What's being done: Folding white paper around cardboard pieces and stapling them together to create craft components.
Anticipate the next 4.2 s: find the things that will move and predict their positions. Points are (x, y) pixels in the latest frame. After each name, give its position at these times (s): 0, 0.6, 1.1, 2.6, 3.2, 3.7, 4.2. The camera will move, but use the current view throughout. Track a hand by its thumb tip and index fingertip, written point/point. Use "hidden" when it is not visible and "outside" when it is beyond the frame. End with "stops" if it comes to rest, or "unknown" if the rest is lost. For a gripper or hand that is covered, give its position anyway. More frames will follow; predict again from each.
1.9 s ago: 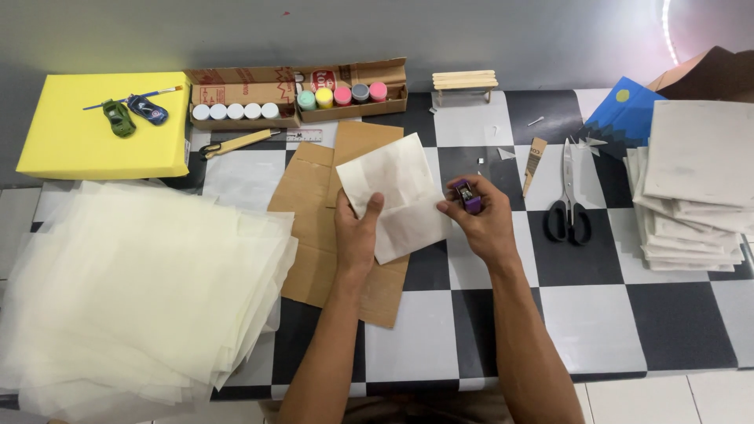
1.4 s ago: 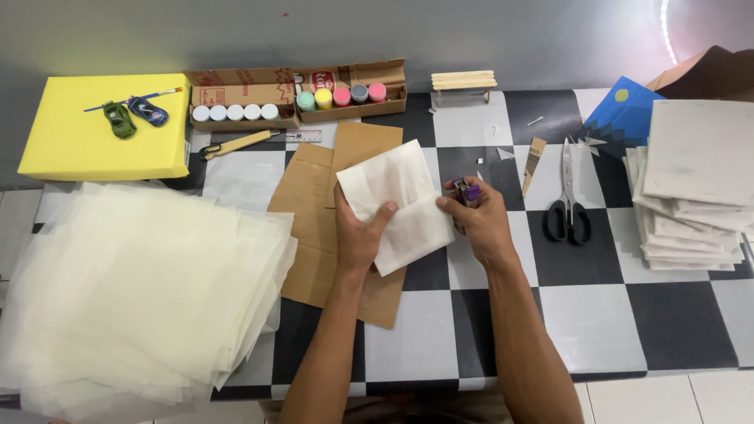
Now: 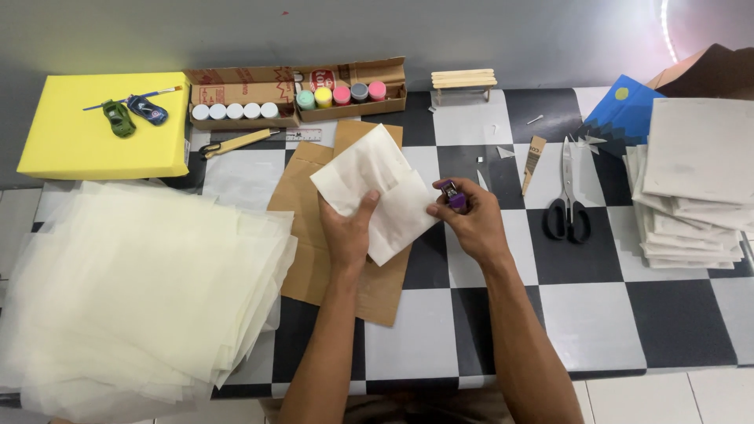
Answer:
white paper-wrapped cardboard panel: (381, 193) (380, 191) (382, 192) (418, 154) (407, 159) (398, 158) (387, 153)
small purple stapler: (454, 198) (449, 198) (449, 201) (464, 194) (454, 198) (446, 199) (418, 206)
left hand: (385, 192)/(340, 172) (387, 195)/(346, 168) (388, 196)/(350, 171) (417, 211)/(399, 197) (422, 205)/(408, 193) (414, 200)/(401, 195) (403, 200)/(390, 194)
right hand: (426, 208)/(434, 186) (427, 198)/(437, 192) (428, 196)/(442, 194) (440, 187)/(441, 194) (429, 192)/(432, 200) (423, 195)/(426, 203) (408, 205)/(407, 199)

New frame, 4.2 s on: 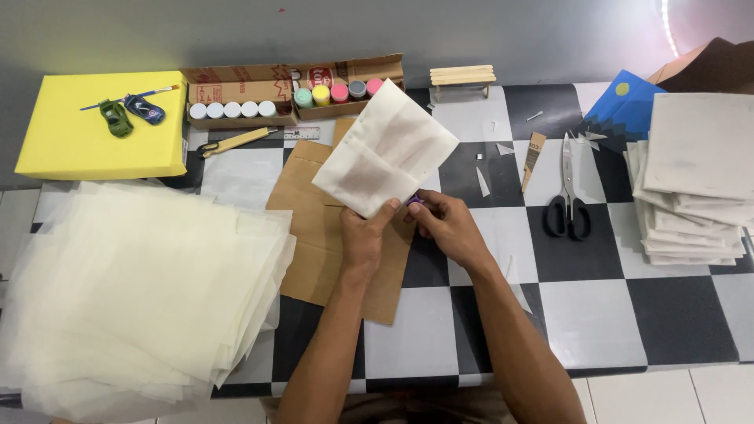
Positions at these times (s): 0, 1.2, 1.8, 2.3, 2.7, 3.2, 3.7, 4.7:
white paper-wrapped cardboard panel: (385, 151) (405, 162) (404, 163) (393, 163) (379, 159) (393, 159) (405, 157) (420, 139)
small purple stapler: (417, 204) (427, 203) (426, 203) (430, 206) (444, 200) (475, 221) stops
left hand: (402, 198)/(389, 192) (416, 209)/(403, 195) (415, 207)/(402, 194) (405, 203)/(392, 190) (392, 197)/(387, 196) (371, 205)/(372, 173) (379, 217)/(352, 164) (375, 193)/(368, 173)
right hand: (406, 204)/(406, 197) (416, 195)/(419, 222) (417, 195)/(426, 226) (427, 191)/(419, 208) (431, 200)/(451, 184) (462, 181)/(431, 188) (445, 188)/(438, 181) (445, 182)/(445, 173)

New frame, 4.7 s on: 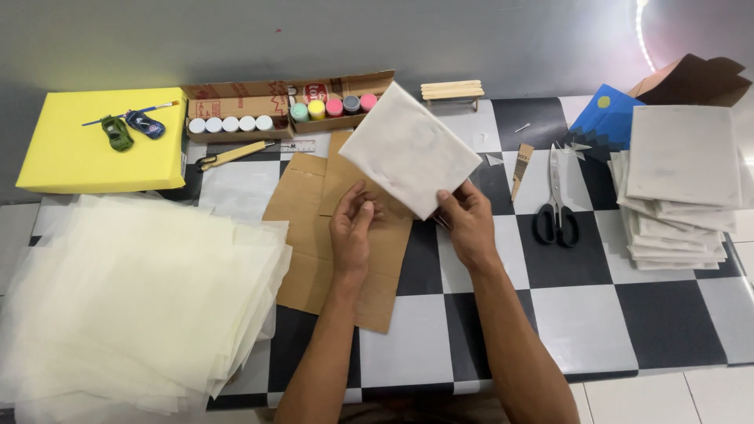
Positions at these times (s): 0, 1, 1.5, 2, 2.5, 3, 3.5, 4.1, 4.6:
white paper-wrapped cardboard panel: (410, 150) (716, 155) (714, 163) (679, 166) stops
small brown cardboard rectangle: (346, 174) (346, 174) (346, 174) (346, 174) (346, 174) (324, 181) (300, 210) (284, 221) (301, 217)
left hand: (369, 203)/(362, 183) (382, 208)/(383, 196) (381, 208)/(383, 196) (400, 206)/(407, 197) (360, 197)/(367, 184) (355, 204)/(343, 185) (347, 198)/(350, 210) (338, 203)/(346, 222) (341, 204)/(346, 215)
right hand: (437, 191)/(436, 182) (680, 184)/(713, 185) (647, 190)/(702, 184) (663, 181)/(694, 167) (389, 221)/(412, 188) (383, 202)/(417, 158) (401, 201)/(419, 166) (240, 281)/(266, 242) (270, 252)/(275, 246)

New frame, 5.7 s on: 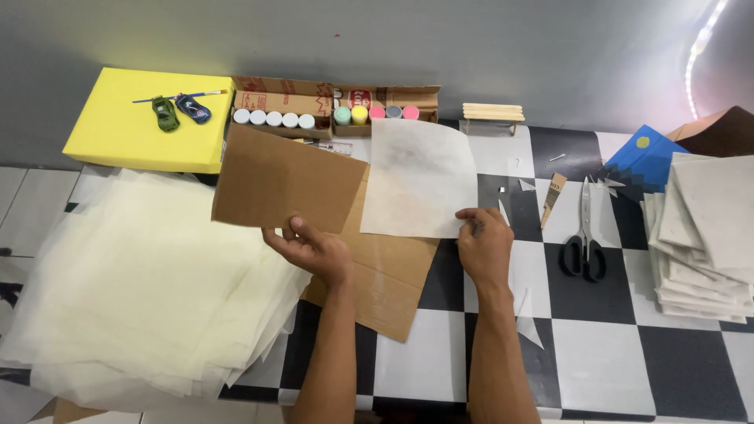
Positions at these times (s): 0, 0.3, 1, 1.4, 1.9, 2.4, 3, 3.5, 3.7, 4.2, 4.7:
small brown cardboard rectangle: (289, 180) (374, 192) (398, 224) (395, 226) stops
thin white paper sheet: (421, 179) (398, 216) (396, 221) (394, 226) stops
left hand: (294, 219)/(267, 215) (346, 207)/(326, 179) (377, 225)/(362, 207) (372, 226)/(355, 197) (368, 227)/(361, 204) (367, 226)/(360, 203) (373, 234)/(380, 210) (392, 224)/(384, 207) (393, 224)/(388, 200) stops
right hand: (473, 225)/(458, 218) (454, 241)/(438, 233) (452, 239)/(446, 219) (454, 243)/(445, 222) (453, 245)/(445, 222) (453, 245)/(445, 222) (443, 232)/(451, 215) (418, 184)/(416, 172) (399, 180)/(387, 163) (395, 182)/(393, 182) (394, 174)/(387, 172)

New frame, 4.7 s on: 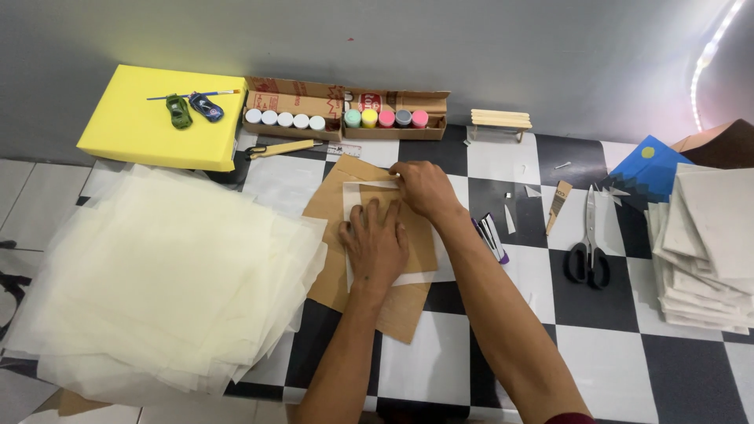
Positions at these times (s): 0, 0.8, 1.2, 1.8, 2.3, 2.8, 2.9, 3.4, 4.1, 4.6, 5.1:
small brown cardboard rectangle: (398, 228) (398, 228) (400, 229) (411, 215) (416, 131) (380, 171) (384, 171) (397, 171) stops
thin white paper sheet: (397, 231) (396, 231) (398, 232) (411, 223) (416, 164) (387, 195) (390, 195) (397, 197) stops
left hand: (399, 226)/(396, 204) (400, 227)/(395, 204) (399, 228)/(397, 205) (400, 217)/(393, 195) (439, 236)/(435, 249) (391, 198)/(381, 190) (395, 202)/(379, 189) (398, 212)/(393, 205) (393, 203)/(383, 193) (422, 211)/(402, 189) (424, 222)/(401, 190)
right hand: (401, 178)/(395, 176) (396, 186)/(396, 183) (399, 186)/(397, 184) (426, 168)/(423, 171) (465, 155)/(460, 150) (427, 193)/(423, 189) (429, 195)/(426, 193) (431, 200)/(433, 202) (433, 204)/(433, 203) stops

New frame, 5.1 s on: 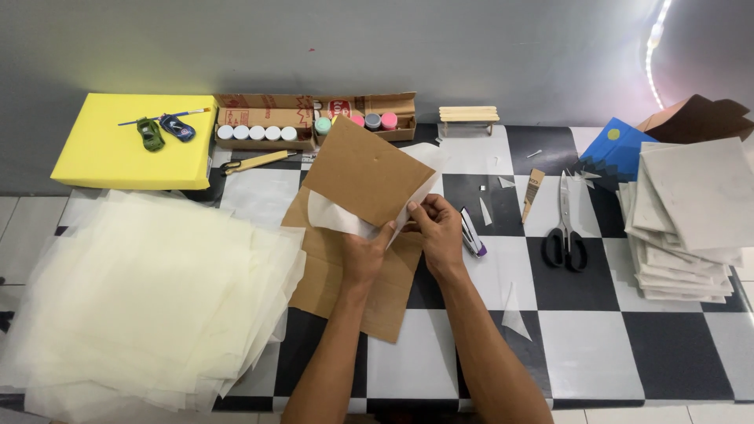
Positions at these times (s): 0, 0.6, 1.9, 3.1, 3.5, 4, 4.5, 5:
small purple stapler: (472, 233) (463, 222) (424, 223) (465, 212) (478, 216) hidden hidden hidden
small brown cardboard rectangle: (368, 172) (353, 167) (383, 173) (373, 173) (379, 175) (435, 217) (443, 229) (422, 196)
thin white paper sheet: (371, 199) (358, 190) (386, 196) (376, 195) (383, 196) (435, 230) (442, 237) (424, 206)
left hand: (397, 221)/(373, 191) (382, 217)/(356, 187) (401, 234)/(385, 200) (392, 228)/(369, 191) (396, 234)/(374, 193) (413, 278)/(411, 228) (406, 271)/(399, 219) (384, 218)/(380, 202)
right hand: (408, 204)/(409, 201) (450, 232)/(475, 214) (412, 222)/(416, 238) (449, 211)/(463, 203) (460, 218)/(492, 198) (498, 190)/(436, 203) (473, 205)/(475, 203) (457, 193)/(471, 186)

